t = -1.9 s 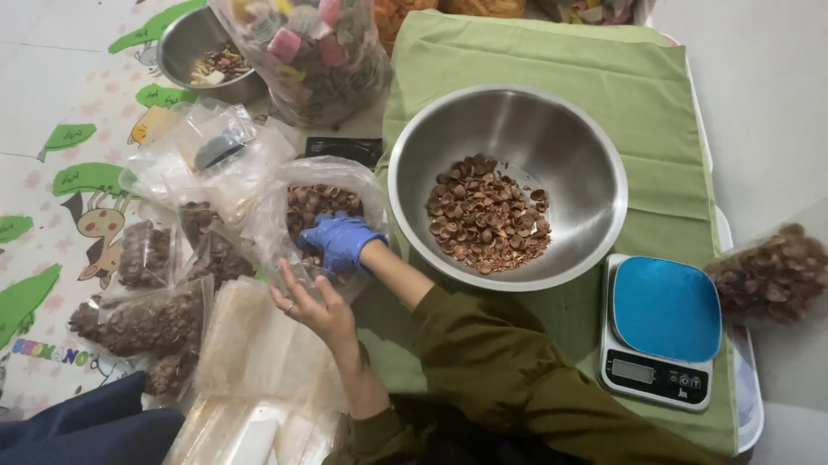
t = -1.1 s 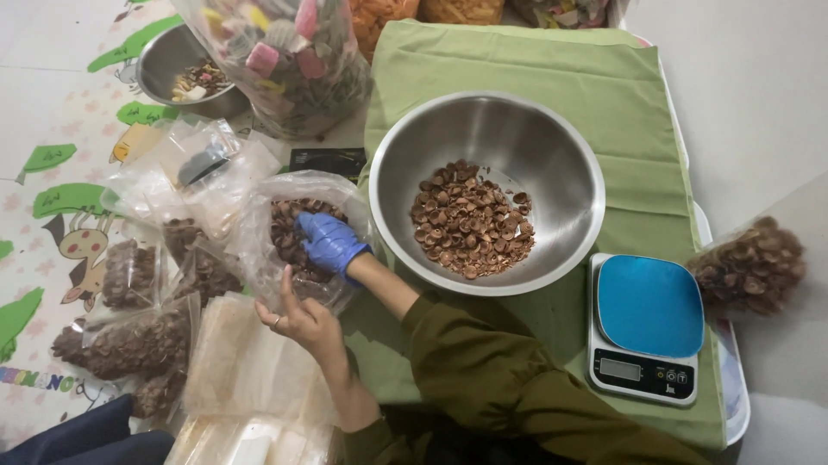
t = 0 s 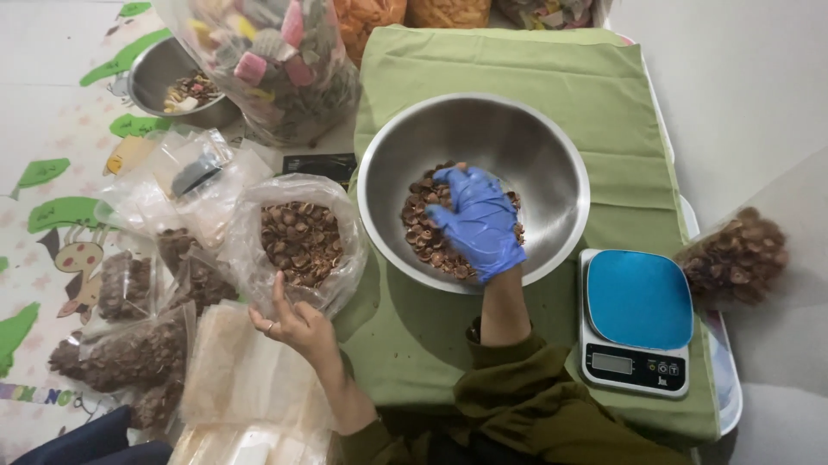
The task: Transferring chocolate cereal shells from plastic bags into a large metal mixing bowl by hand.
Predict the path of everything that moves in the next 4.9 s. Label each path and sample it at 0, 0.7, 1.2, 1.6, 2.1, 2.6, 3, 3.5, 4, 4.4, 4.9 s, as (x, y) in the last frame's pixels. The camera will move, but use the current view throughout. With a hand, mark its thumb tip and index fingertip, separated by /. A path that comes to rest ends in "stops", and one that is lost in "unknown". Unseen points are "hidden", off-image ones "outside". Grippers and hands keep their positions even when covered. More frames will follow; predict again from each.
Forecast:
open clear plastic bag of chocolate cereal: (298, 243) (295, 247) (291, 256) (278, 273) (288, 262) (285, 267) (287, 259) (289, 250) (291, 258) (289, 262) (286, 266)
left hand: (298, 312)/(279, 277) (275, 233)/(263, 195) (249, 227)/(254, 220) (237, 237)/(240, 231) (304, 308)/(257, 335) (287, 326)/(276, 307) (276, 307)/(269, 321) (283, 300)/(275, 308) (281, 294)/(305, 298) (283, 322)/(284, 307) (293, 331)/(278, 319)
right hand: (423, 207)/(434, 180) (320, 228)/(304, 208) (318, 215)/(295, 202) (317, 236)/(295, 214) (321, 274)/(341, 266) (323, 292)/(317, 279) (321, 274)/(313, 269) (322, 278)/(338, 236) (293, 332)/(275, 316) (287, 331)/(291, 325) (347, 213)/(357, 210)

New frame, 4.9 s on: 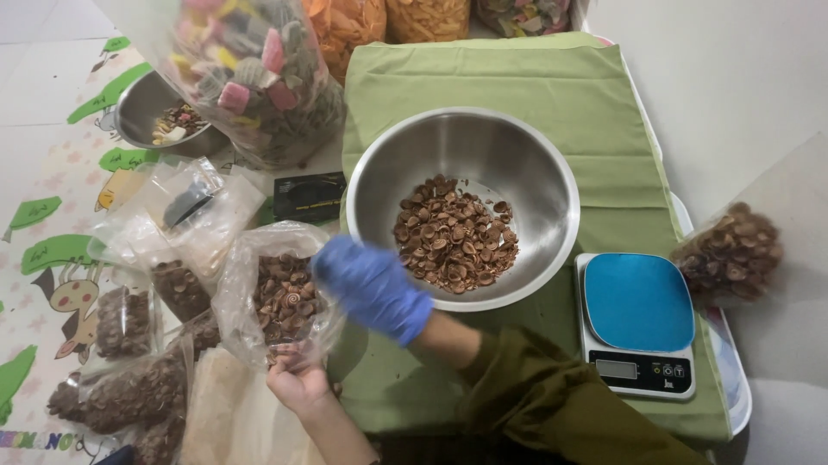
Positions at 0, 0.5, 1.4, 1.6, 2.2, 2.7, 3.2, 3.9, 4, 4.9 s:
left hand: (293, 360)/(277, 349) (287, 357)/(276, 349) (281, 352)/(273, 352) (281, 350)/(271, 351) (263, 362)/(265, 336) (263, 361)/(266, 338) (261, 363)/(262, 343) (264, 364)/(264, 348) (262, 364)/(263, 346) (271, 363)/(261, 362)
right hand: (335, 243)/(345, 239) (359, 339)/(328, 328) (276, 340)/(283, 336) (279, 347)/(278, 336) (274, 361)/(285, 353) (273, 356)/(272, 347) (282, 319)/(273, 291) (286, 338)/(252, 300) (283, 330)/(254, 301) (259, 296)/(263, 293)

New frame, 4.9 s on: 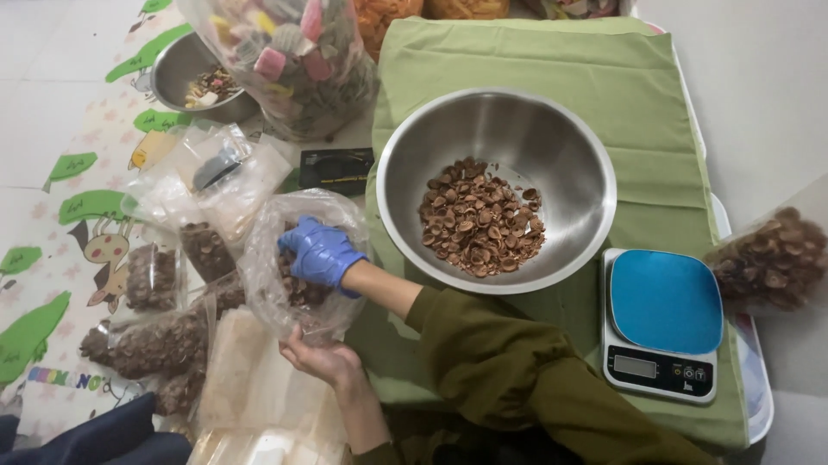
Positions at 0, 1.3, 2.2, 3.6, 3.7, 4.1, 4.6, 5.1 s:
handful of chocolate cereal shells: (290, 253) (447, 214) (445, 217) hidden hidden hidden hidden hidden
handful of chocolate cereal shells: hidden hidden hidden hidden hidden hidden (297, 246) (419, 205)
right hand: (288, 263)/(292, 261) (433, 226)/(433, 214) (431, 219)/(429, 218) (284, 258)/(304, 244) (311, 274)/(304, 261) (305, 265)/(303, 265) (312, 247)/(306, 260) (416, 216)/(408, 212)

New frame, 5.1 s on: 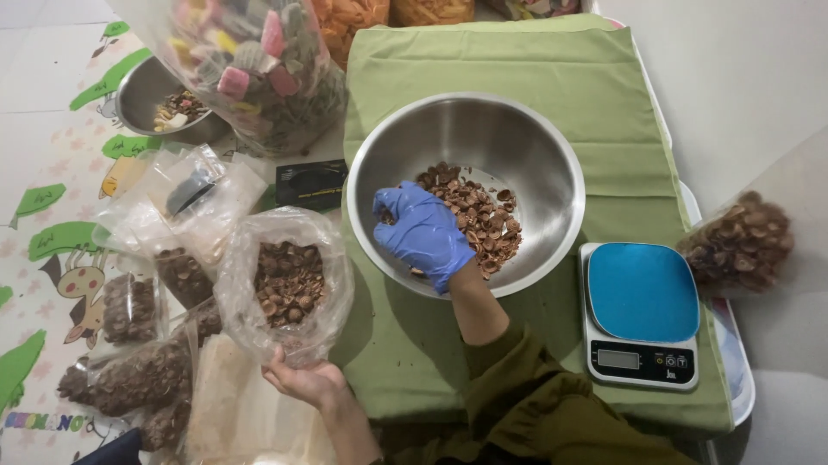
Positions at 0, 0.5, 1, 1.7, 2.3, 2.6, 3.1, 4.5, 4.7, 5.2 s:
right hand: (385, 227)/(377, 224) (395, 230)/(384, 227) (355, 243)/(347, 223) (276, 316)/(258, 302) (285, 316)/(254, 293) (294, 288)/(280, 272) (268, 289)/(252, 254) (281, 291)/(274, 281) (261, 285)/(270, 275) (268, 283)/(273, 281)

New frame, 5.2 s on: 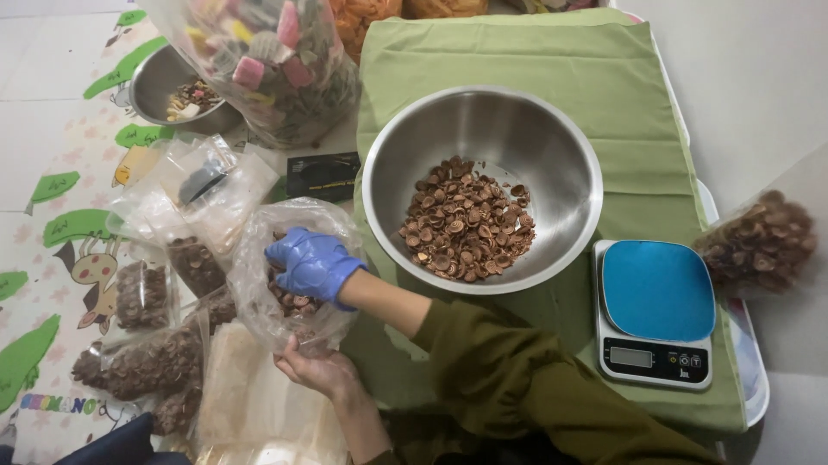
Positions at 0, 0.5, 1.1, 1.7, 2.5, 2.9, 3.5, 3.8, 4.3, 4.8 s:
open clear plastic bag of chocolate cereal: (294, 274) (300, 275) (301, 275) (299, 275) (290, 278) (295, 276) (301, 270) (296, 264) (276, 267) (285, 264)
handful of chocolate cereal shells: (277, 264) (433, 207) (454, 202) hidden hidden hidden hidden hidden hidden hidden
left hand: (292, 338)/(280, 335) (296, 339)/(277, 337) (297, 338)/(281, 338) (290, 334)/(276, 334) (288, 337)/(263, 343) (291, 338)/(266, 344) (288, 269)/(262, 236) (247, 250)/(238, 229) (220, 266)/(223, 241) (276, 296)/(231, 274)
right hand: (282, 274)/(288, 272) (419, 211)/(411, 201) (441, 213)/(440, 190) (351, 259)/(337, 231) (303, 291)/(296, 268) (291, 300)/(273, 275) (305, 238)/(290, 224) (293, 218)/(269, 199) (299, 214)/(284, 193) (361, 369)/(352, 369)

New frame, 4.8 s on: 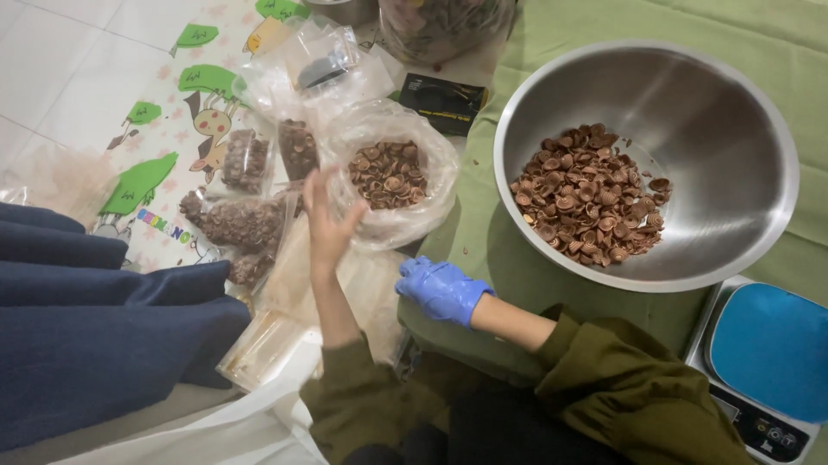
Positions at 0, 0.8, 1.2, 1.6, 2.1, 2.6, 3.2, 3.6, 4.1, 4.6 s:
left hand: (370, 201)/(338, 165) (378, 245)/(326, 228) (369, 232)/(365, 226) (336, 217)/(336, 224) (365, 231)/(314, 220) (362, 152)/(357, 103) (359, 140)/(368, 130) (378, 199)/(366, 165) (397, 221)/(363, 200) (414, 249)/(364, 213)
right hand: (418, 298)/(409, 295) (525, 190)/(513, 175) (383, 210)/(417, 169) (415, 153)/(420, 144) (451, 158)/(459, 140) (402, 134)/(387, 109) (426, 124)/(415, 118) (387, 172)/(380, 140) (406, 172)/(389, 148) (394, 233)/(381, 152)

